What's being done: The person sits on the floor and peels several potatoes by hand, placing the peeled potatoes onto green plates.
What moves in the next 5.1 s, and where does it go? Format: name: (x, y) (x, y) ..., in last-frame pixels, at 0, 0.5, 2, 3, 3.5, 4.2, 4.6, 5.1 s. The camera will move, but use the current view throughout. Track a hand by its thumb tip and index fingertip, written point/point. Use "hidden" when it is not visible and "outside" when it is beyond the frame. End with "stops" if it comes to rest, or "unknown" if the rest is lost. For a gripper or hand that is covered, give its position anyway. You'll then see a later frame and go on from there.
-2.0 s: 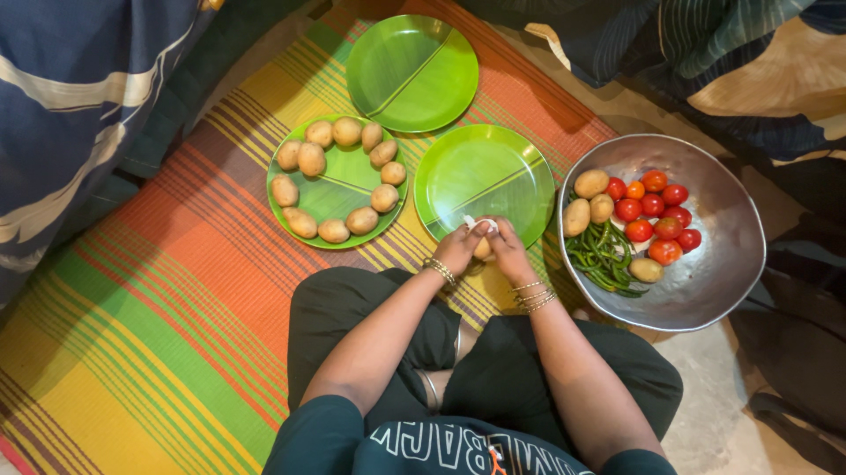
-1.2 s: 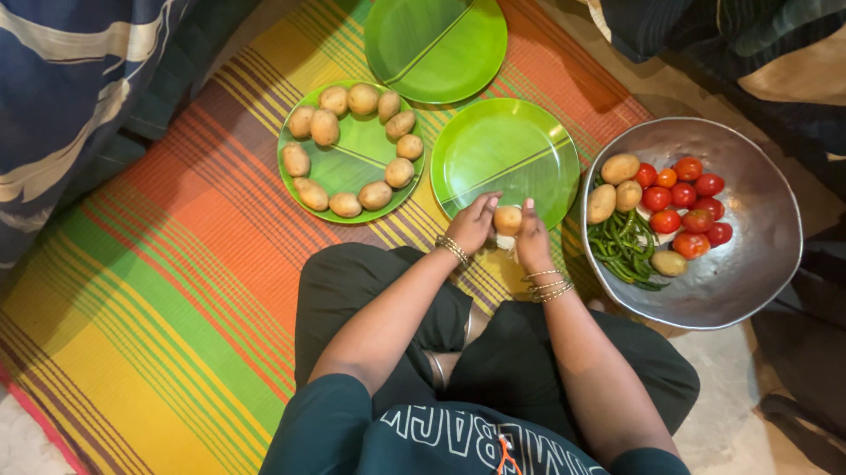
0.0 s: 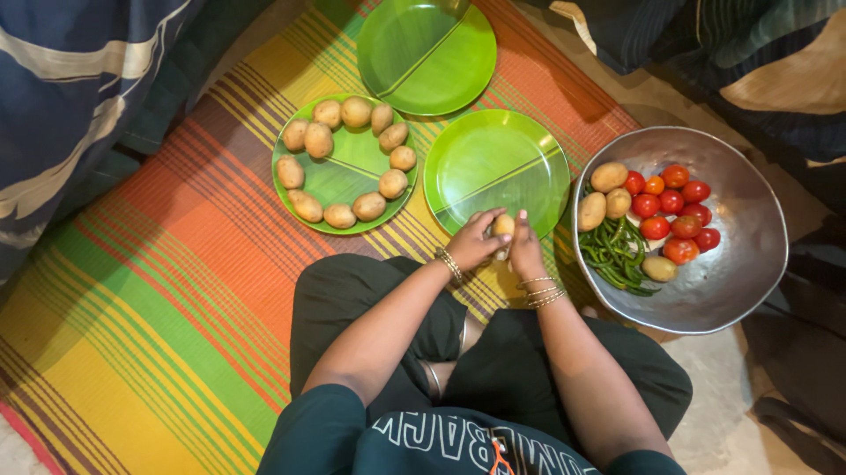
small tan potato: (502, 227) (497, 228) (510, 231) (493, 231) (493, 226) (498, 220) (491, 217) (473, 224)
crumpled white tissue: (504, 253) (506, 255) (509, 258) (504, 254) (507, 245) (503, 248) (501, 250) (487, 243)
left hand: (507, 238)/(504, 208) (512, 243)/(498, 214) (510, 237)/(513, 214) (515, 241)/(493, 227) (494, 209)/(492, 214) (510, 234)/(501, 212) (507, 236)/(495, 200) (492, 230)/(479, 219)
right hand: (524, 213)/(502, 235) (517, 218)/(510, 234) (529, 214)/(511, 222) (512, 219)/(509, 234) (512, 214)/(502, 219) (520, 208)/(497, 209) (514, 204)/(493, 222) (491, 226)/(489, 228)

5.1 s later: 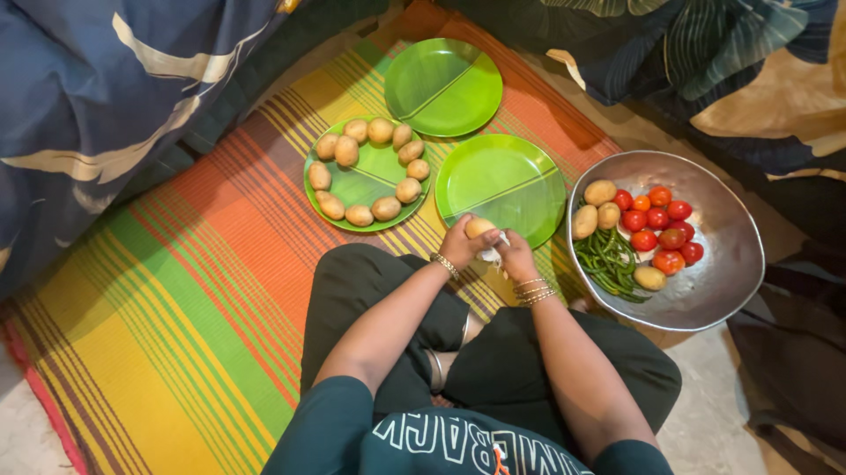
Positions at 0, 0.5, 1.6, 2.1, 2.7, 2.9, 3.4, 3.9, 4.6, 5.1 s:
small tan potato: (478, 230) (494, 247) (506, 267) (597, 250) (635, 293) (620, 281) (543, 291) (518, 274) (507, 249) (507, 243)
crumpled white tissue: (490, 253) (500, 276) (518, 284) (574, 254) (626, 275) (607, 265) (523, 291) (518, 302) (523, 264) (520, 257)
left hand: (496, 234)/(484, 227) (511, 264)/(489, 234) (513, 282)/(505, 247) (490, 363)/(482, 329) (511, 338)/(526, 320) (504, 340)/(527, 316) (532, 322)/(526, 278) (518, 295)/(518, 258) (520, 268)/(506, 237) (532, 254)/(497, 218)
right hand: (494, 238)/(492, 240) (510, 228)/(485, 244) (512, 247)/(496, 254) (623, 248)/(576, 228) (665, 283)/(644, 261) (643, 273)/(632, 259) (565, 270)/(549, 268) (525, 250)/(503, 256) (541, 244)/(525, 250) (542, 234)/(518, 235)

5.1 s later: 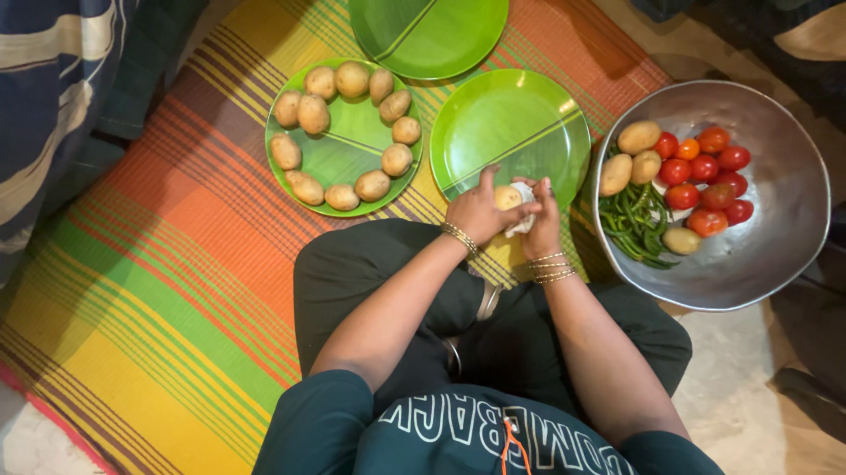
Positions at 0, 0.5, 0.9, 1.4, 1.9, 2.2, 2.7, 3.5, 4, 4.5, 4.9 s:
small tan potato: (506, 198) (501, 189) (497, 195) (504, 210) (501, 202) (501, 201) (500, 202) (502, 208) (502, 209) (495, 211) (501, 227)
crumpled white tissue: (522, 210) (511, 216) (504, 221) (510, 236) (514, 227) (514, 226) (515, 217) (516, 211) (506, 229) (516, 208) (509, 243)
left hand: (535, 213)/(493, 165) (522, 188)/(494, 168) (514, 202)/(494, 165) (511, 235)/(509, 189) (511, 226)/(503, 183) (509, 225)/(502, 184) (501, 220)/(498, 181) (505, 228)/(502, 188) (510, 236)/(503, 188) (513, 228)/(489, 206) (506, 218)/(496, 200)
right hand: (548, 181)/(519, 182) (523, 184)/(502, 181) (511, 187)/(501, 179) (517, 192)/(496, 199) (521, 187)/(500, 195) (523, 184)/(499, 195) (531, 184)/(505, 189) (526, 188)/(514, 182) (520, 187)/(496, 208) (509, 198)/(505, 195) (505, 194)/(488, 204)

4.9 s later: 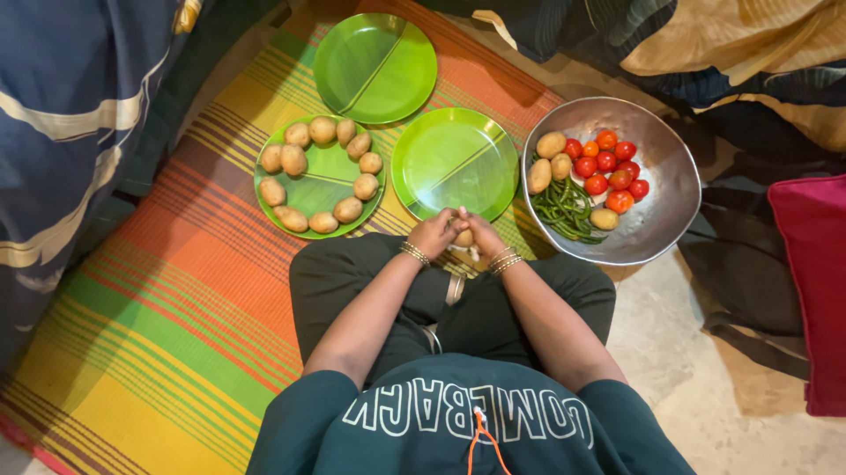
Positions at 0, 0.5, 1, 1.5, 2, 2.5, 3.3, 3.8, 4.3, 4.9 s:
small tan potato: (464, 236) (460, 232) (464, 225) (463, 220) (457, 213) (453, 211) (455, 217) (462, 221) (460, 219) (455, 219)
crumpled white tissue: (473, 251) (466, 259) (470, 250) (472, 246) (467, 237) (475, 222) (469, 231) (474, 246) stops
left hand: (466, 227)/(456, 214) (474, 248)/(459, 221) (473, 244)/(461, 211) (465, 233)/(461, 205) (468, 225)/(448, 205) (463, 226)/(444, 201) (462, 231)/(454, 204) (471, 238)/(458, 205) (469, 237)/(456, 200) (462, 236)/(454, 211)
right hand: (464, 208)/(451, 219) (463, 212)/(456, 217) (475, 205)/(466, 223) (465, 204)/(453, 216) (472, 203)/(461, 212) (478, 200)/(479, 198) (464, 206)/(454, 210) (474, 200)/(464, 229) (471, 203)/(461, 223) (464, 215)/(456, 223)

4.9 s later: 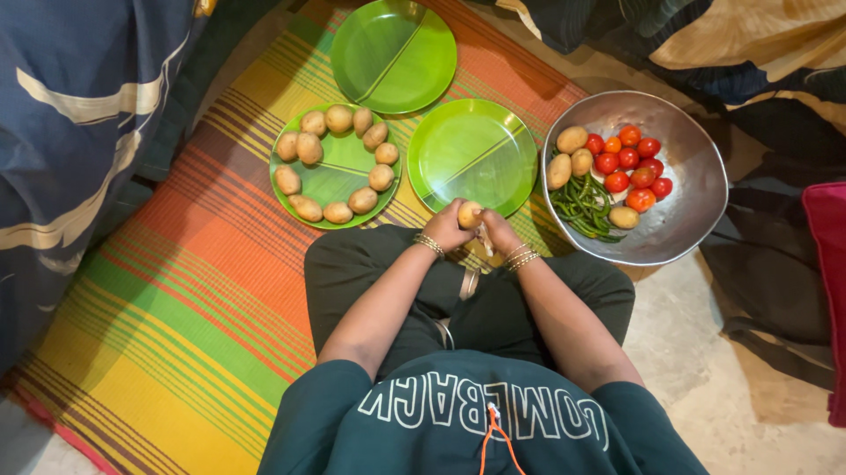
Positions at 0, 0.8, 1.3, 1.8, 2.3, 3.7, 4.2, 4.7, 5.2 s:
small tan potato: (469, 215) (472, 218) (465, 203) (468, 201) (471, 205) (365, 104) (334, 124) (335, 133) (336, 135)
crumpled white tissue: (484, 237) (483, 239) (485, 212) (485, 222) (487, 224) (474, 201) stops
left hand: (477, 232)/(469, 207) (475, 235)/(470, 208) (476, 216)/(460, 190) (476, 215)/(463, 185) (476, 221)/(471, 194) (379, 119)/(353, 95) (343, 129)/(326, 113) (336, 140)/(334, 125) (350, 128)/(344, 112)
right hand: (479, 211)/(471, 219) (481, 215)/(470, 215) (475, 208)/(478, 210) (484, 203)/(479, 205) (484, 201)/(479, 203) (480, 180)/(481, 180) (475, 183)/(477, 182) (473, 189)/(475, 189) (471, 189)/(473, 186)

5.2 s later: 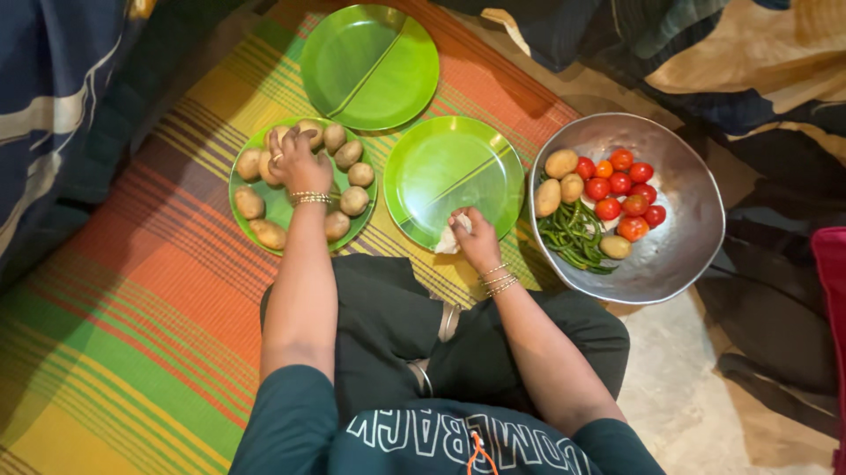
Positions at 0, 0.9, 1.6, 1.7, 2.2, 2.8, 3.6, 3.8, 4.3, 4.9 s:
crumpled white tissue: (451, 236) (577, 201) (600, 200) (591, 204) (481, 262) (477, 229) (480, 254) stops
small tan potato: (571, 187) (578, 178) (609, 174) (597, 176) (469, 245) (459, 236) (470, 241) (473, 235) (473, 233) (474, 223)
left hand: (322, 153)/(315, 136) (457, 245)/(463, 233) (459, 241)/(462, 230) (463, 243)/(466, 221) (479, 272)/(476, 225) (474, 250)/(447, 236) (471, 232)/(456, 245) (481, 245)/(455, 250) (479, 242)/(452, 247) (476, 244)/(462, 218)
right hand: (452, 222)/(455, 218) (575, 172)/(600, 170) (631, 173)/(612, 175) (623, 179)/(602, 173) (486, 226)/(477, 230) (471, 220)/(471, 223) (480, 215)/(468, 228) (483, 216)/(479, 215) (488, 214)/(476, 222) (496, 209)/(478, 218)

